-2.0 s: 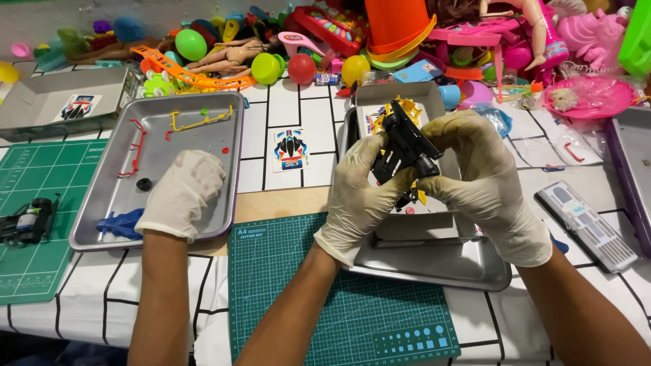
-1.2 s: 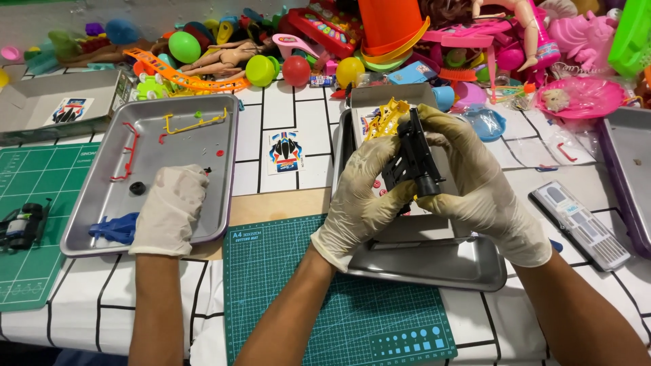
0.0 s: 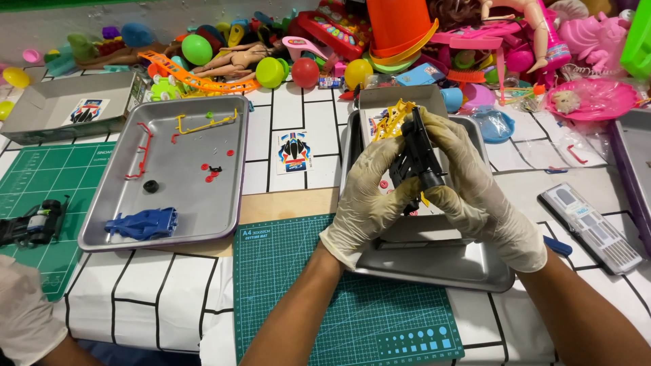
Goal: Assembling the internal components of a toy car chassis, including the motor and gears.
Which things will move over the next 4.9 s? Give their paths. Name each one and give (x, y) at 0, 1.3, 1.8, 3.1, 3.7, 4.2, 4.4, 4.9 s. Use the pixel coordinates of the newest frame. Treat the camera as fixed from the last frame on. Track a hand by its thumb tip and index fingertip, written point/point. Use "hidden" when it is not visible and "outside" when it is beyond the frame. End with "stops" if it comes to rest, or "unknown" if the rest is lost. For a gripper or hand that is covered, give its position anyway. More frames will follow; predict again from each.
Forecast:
black toy car chassis: (418, 155) (429, 160) (429, 160) (409, 165) (404, 169) (406, 163) (403, 166) (401, 172)
left hand: (420, 178)/(409, 141) (423, 188)/(418, 142) (421, 191)/(418, 139) (395, 150)/(391, 140) (389, 149)/(385, 141) (391, 150)/(383, 133) (382, 147)/(378, 132) (375, 153)/(372, 136)
right hand: (430, 187)/(426, 123) (419, 205)/(451, 107) (418, 203)/(450, 112) (416, 148)/(422, 134) (416, 148)/(421, 139) (414, 149)/(424, 139) (412, 151)/(423, 140) (413, 159)/(425, 148)

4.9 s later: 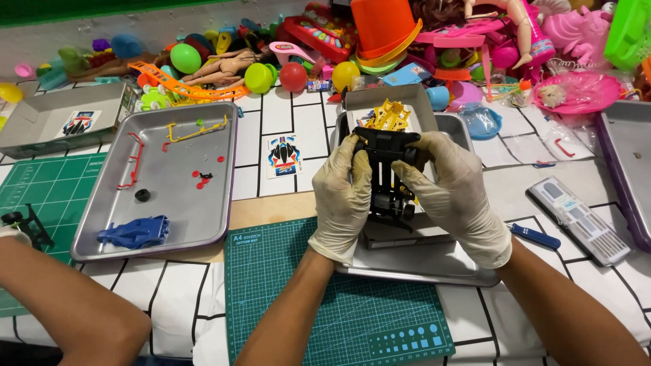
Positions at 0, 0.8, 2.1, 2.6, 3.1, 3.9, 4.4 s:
black toy car chassis: (387, 173) (390, 168) (388, 171) (388, 169) (387, 168) (387, 163) (374, 154)
left hand: (360, 154)/(357, 137) (366, 154)/(366, 140) (373, 151)/(373, 145) (377, 150)/(372, 142) (375, 151)/(368, 138) (386, 153)/(385, 154) (373, 142)/(372, 142)
right hand: (398, 159)/(408, 148) (402, 153)/(406, 140) (398, 155)/(403, 144) (392, 153)/(399, 137) (401, 151)/(402, 138) (412, 138)/(408, 128) (408, 137)/(401, 131)

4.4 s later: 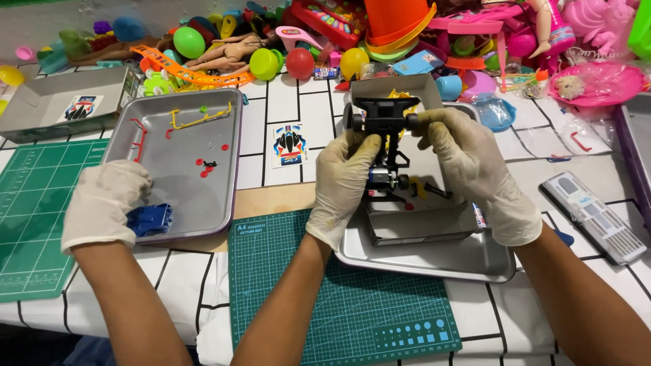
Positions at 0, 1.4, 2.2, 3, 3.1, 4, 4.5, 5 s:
black toy car chassis: (384, 144) (367, 146) (379, 140) (392, 150) (392, 151) (383, 144) stops
blue and white AA battery: hidden (476, 178) (382, 140) (400, 137) (399, 139) (395, 135) (383, 141) (385, 134)
left hand: (384, 131)/(383, 132) (379, 137)/(377, 140) (375, 139)/(375, 132) (396, 146)/(392, 137) (398, 147)/(391, 137) (389, 142)/(383, 128) (383, 138)/(376, 125) (378, 140)/(374, 128)
right hand: (422, 126)/(413, 121) (476, 195)/(471, 172) (394, 139)/(390, 127) (405, 134)/(402, 127) (405, 133)/(404, 126) (404, 135)/(411, 134) (398, 145)/(395, 143) (392, 146)/(394, 141)

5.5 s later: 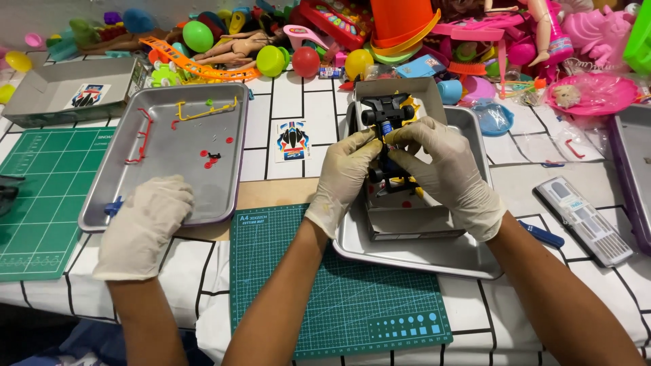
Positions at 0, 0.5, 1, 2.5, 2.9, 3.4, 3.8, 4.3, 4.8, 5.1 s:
left hand: (381, 143)/(378, 131) (373, 140)/(372, 127) (368, 140)/(369, 128) (384, 139)/(382, 127) (388, 140)/(384, 128) (396, 145)/(392, 132) (395, 143)/(387, 129) (392, 149)/(383, 135) (400, 151)/(387, 132) (400, 152)/(389, 131)
right hand: (388, 149)/(391, 141) (393, 146)/(387, 137) (403, 140)/(391, 134) (396, 144)/(393, 136) (395, 145)/(396, 142) (389, 155)/(394, 139) (389, 149)/(393, 134) (388, 150)/(390, 143) (391, 148)/(389, 143) (394, 150)/(390, 145)

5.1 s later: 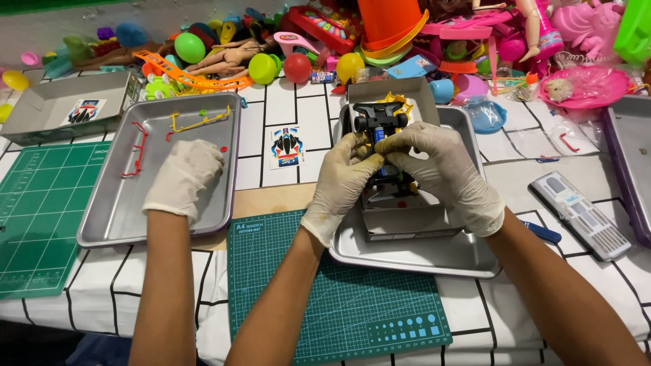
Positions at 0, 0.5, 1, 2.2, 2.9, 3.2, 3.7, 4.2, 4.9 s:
blue and white AA battery: hidden hidden hidden (444, 155) (414, 142) (415, 138) (411, 145) (400, 153) (398, 146)
left hand: (390, 154)/(379, 134) (377, 149)/(375, 126) (390, 146)/(379, 126) (378, 146)/(376, 128) (382, 144)/(374, 126) (389, 147)/(379, 127) (392, 147)/(381, 129) (396, 153)/(384, 134) (403, 153)/(393, 136)
right hand: (385, 152)/(380, 148) (387, 146)/(380, 135) (391, 144)/(385, 133) (441, 165)/(416, 137) (406, 148)/(400, 121) (408, 146)/(414, 120) (402, 148)/(404, 136) (397, 150)/(407, 132) (400, 142)/(400, 122)

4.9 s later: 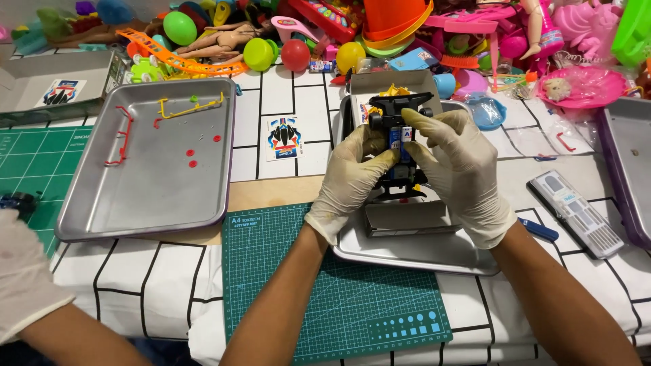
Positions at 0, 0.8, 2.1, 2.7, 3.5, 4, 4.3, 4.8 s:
black toy car chassis: (399, 145) (402, 151) (419, 161) (419, 160) (419, 160) (422, 159) (416, 154) (386, 147)
blue and white AA battery: (395, 142) (395, 150) (411, 162) (411, 162) (411, 161) (414, 161) (408, 156) (380, 137)
blue and white AA battery: (407, 140) (407, 149) hidden hidden hidden (424, 162) (420, 156) (393, 138)
left hand: (411, 148)/(400, 129) (411, 163)/(411, 145) (426, 174)/(426, 154) (426, 174)/(424, 156) (426, 173)/(424, 153) (427, 173)/(427, 157) (420, 168)/(421, 151) (390, 137)/(397, 133)
right hand: (408, 136)/(410, 115) (413, 148)/(432, 95) (425, 151)/(434, 106) (424, 151)/(434, 106) (424, 152)/(433, 108) (431, 149)/(438, 110) (435, 142)/(440, 106) (398, 161)/(398, 135)

